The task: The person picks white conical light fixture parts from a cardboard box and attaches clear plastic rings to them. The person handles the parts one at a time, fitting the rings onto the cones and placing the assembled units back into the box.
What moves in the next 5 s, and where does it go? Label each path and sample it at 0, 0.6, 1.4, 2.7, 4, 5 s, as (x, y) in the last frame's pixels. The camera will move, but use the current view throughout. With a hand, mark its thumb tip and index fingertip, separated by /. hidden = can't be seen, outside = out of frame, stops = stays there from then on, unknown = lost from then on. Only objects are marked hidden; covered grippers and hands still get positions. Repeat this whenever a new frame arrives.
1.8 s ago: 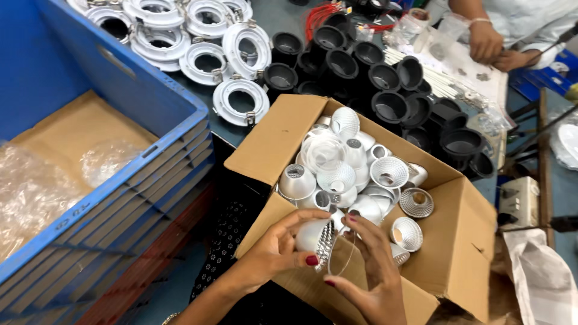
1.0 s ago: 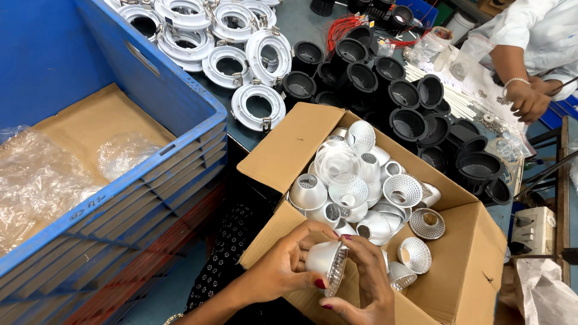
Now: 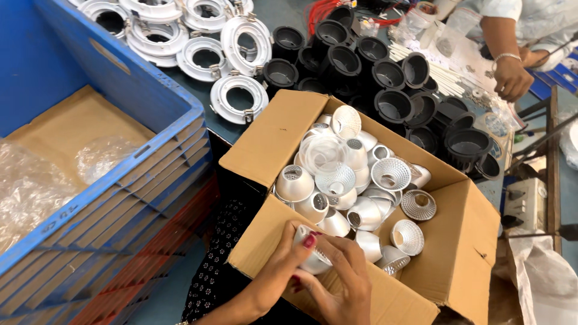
white conical reflector: (312, 252) (384, 249) (405, 238) stops
clear plastic ring: (315, 248) (382, 252) (403, 239) stops
white conical reflector: hidden hidden hidden (286, 203) (313, 223) (317, 232)
clear plastic ring: hidden hidden hidden (332, 163) (315, 230) (325, 235)
left hand: (307, 237)/(313, 237) (343, 253)/(338, 261) (331, 199)/(322, 153) (253, 192)/(286, 180) (289, 216)/(304, 197) (306, 210)/(332, 209)
right hand: (296, 273)/(318, 237) (379, 267)/(402, 239) (391, 192)/(391, 195) (325, 185)/(328, 141) (308, 268)/(315, 202) (313, 267)/(322, 219)

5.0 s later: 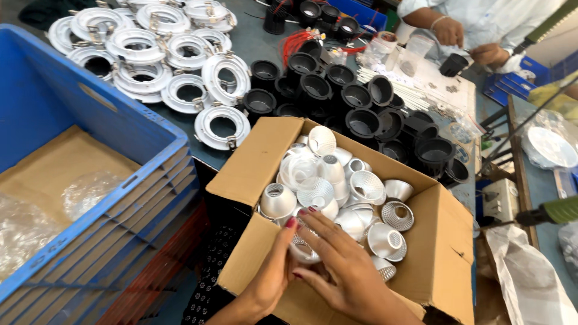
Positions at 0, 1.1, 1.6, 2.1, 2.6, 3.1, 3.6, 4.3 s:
white conical reflector: (305, 246) (395, 258) stops
clear plastic ring: (307, 243) (393, 256) (393, 256) (393, 256) hidden hidden hidden hidden
white conical reflector: hidden hidden hidden (367, 216) (304, 226) (253, 218) (253, 216) (279, 248)
clear plastic ring: hidden hidden hidden hidden hidden (302, 179) (302, 178) (291, 251)
left hand: (289, 223)/(315, 220) (308, 233)/(331, 244) (311, 239)/(332, 245) (315, 247)/(331, 246) (307, 238)/(310, 205) (243, 224)/(243, 199) (245, 228)/(246, 195) (265, 270)/(286, 221)
right hand: (299, 274)/(302, 228) (359, 222)/(363, 206) (361, 233)/(364, 199) (370, 216)/(364, 207) (322, 248)/(321, 231) (301, 203)/(298, 161) (301, 202)/(302, 158) (293, 287)/(287, 224)

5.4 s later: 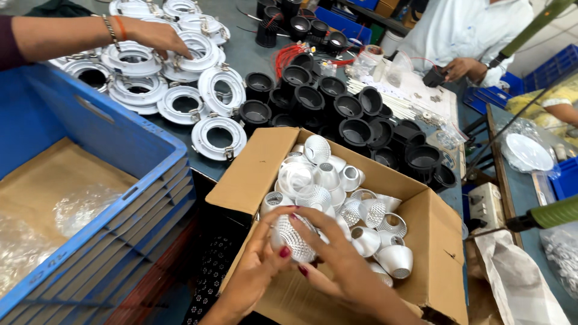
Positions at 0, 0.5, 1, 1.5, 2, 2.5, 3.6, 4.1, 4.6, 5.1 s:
white conical reflector: (293, 238) (287, 236) (301, 264) (369, 274) stops
clear plastic ring: (294, 238) (289, 235) (304, 259) (369, 272) stops
white conical reflector: (373, 212) (373, 212) (373, 212) (373, 212) (350, 213) (360, 212) (257, 231) (251, 231) (262, 255) (271, 261)
clear plastic ring: hidden hidden hidden hidden hidden hidden (293, 186) (294, 192) (267, 256) (277, 262)
left hand: (289, 253)/(290, 210) (282, 235)/(288, 211) (288, 234)/(310, 256) (296, 242)/(306, 244) (285, 242)/(299, 244) (286, 246)/(297, 246) (232, 223)/(264, 214) (227, 225)/(253, 210) (244, 256)/(267, 224) (261, 275)/(272, 231)
right hand: (301, 273)/(292, 221) (293, 260)/(302, 220) (307, 280)/(310, 236) (380, 220)/(377, 215) (356, 208)/(343, 200) (365, 200)/(354, 195) (292, 207)/(303, 168) (292, 212)/(298, 169) (281, 289)/(270, 227) (279, 298)/(275, 234)

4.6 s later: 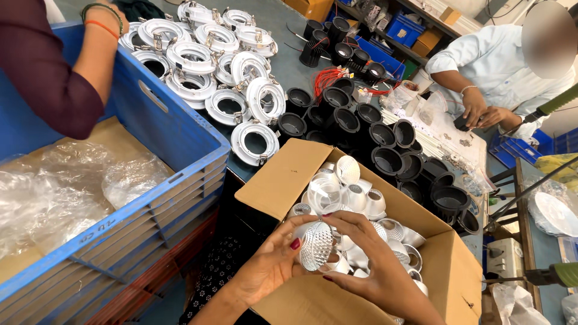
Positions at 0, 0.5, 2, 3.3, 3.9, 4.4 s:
white conical reflector: (312, 245) (319, 252) (336, 239) (371, 243) stops
clear plastic ring: (318, 246) (325, 253) (335, 238) (371, 243) stops
white conical reflector: hidden hidden (406, 220) (395, 222) (314, 214) (288, 215)
left hand: (298, 241)/(316, 218) (311, 262)/(318, 226) (325, 234)/(334, 230) (343, 249)/(353, 241) (295, 210)/(308, 190) (275, 212)/(288, 189)
right hand: (324, 279)/(324, 220) (322, 287)/(328, 227) (331, 265)/(342, 227) (399, 231)/(391, 225) (343, 199)/(343, 175) (331, 220)/(332, 179)

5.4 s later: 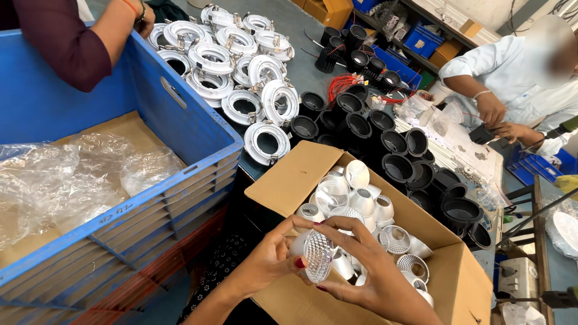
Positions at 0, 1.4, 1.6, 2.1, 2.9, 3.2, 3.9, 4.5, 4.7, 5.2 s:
white conical reflector: (312, 254) (343, 245) (352, 262) (394, 297) (435, 272) hidden hidden hidden hidden hidden
clear plastic ring: (319, 256) (339, 244) (344, 262) (378, 304) (421, 282) hidden hidden hidden hidden hidden
white conical reflector: hidden hidden hidden (331, 234) (331, 234) (331, 234) (345, 243) (372, 259) (368, 256) (381, 256)
white conical reflector: hidden hidden hidden (410, 223) (410, 223) (410, 223) (410, 223) (404, 222) (401, 228) (428, 215)
left hand: (303, 260)/(318, 226) (328, 237)/(342, 229) (338, 247)/(345, 245) (359, 263)/(378, 294) (401, 287)/(399, 289) (396, 264)/(396, 227) (388, 234)/(382, 219) (403, 256)/(395, 246) (399, 249)/(393, 242) (407, 263)/(400, 241)
right hand: (321, 291)/(315, 227) (337, 273)/(345, 232) (338, 282)/(349, 241) (382, 315)/(381, 284) (419, 296)/(413, 261) (424, 257)/(424, 246) (390, 273)/(375, 251) (391, 214)/(390, 199) (385, 216)/(382, 208) (429, 212)/(428, 214)

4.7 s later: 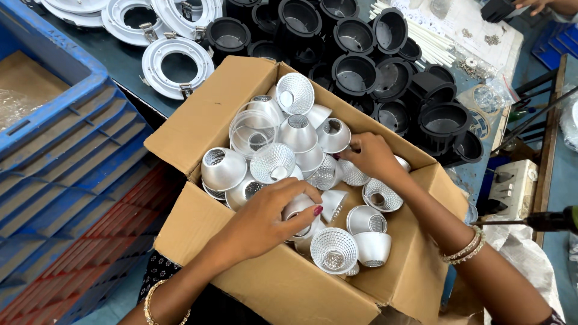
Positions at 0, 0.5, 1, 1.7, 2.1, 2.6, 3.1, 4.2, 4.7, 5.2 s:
white conical reflector: (302, 213) (321, 209) (234, 177) (168, 175) (200, 192) (213, 215) (210, 209) (190, 188) (201, 213) (209, 217)
clear plastic ring: hidden hidden hidden (242, 149) (200, 176) (188, 226) (217, 203) (235, 151) (183, 231) (184, 231)
white conical reflector: (353, 170) (381, 153) hidden hidden hidden hidden hidden hidden hidden hidden
left hand: (317, 214)/(316, 202) (334, 225)/(332, 195) (172, 191)/(212, 156) (78, 185)/(120, 153) (118, 203)/(158, 172) (128, 243)/(171, 194) (147, 243)/(178, 186) (119, 215)/(150, 169) (126, 260)/(167, 193) (144, 273)/(166, 205)
right hand: (338, 155)/(337, 145) (385, 147)/(386, 149) (268, 178)/(257, 157) (244, 180)/(236, 124) (201, 210)/(204, 146) (181, 267)/(194, 214) (202, 245)/(209, 172) (240, 178)/(234, 123) (180, 274)/(175, 195) (179, 270)/(186, 195)

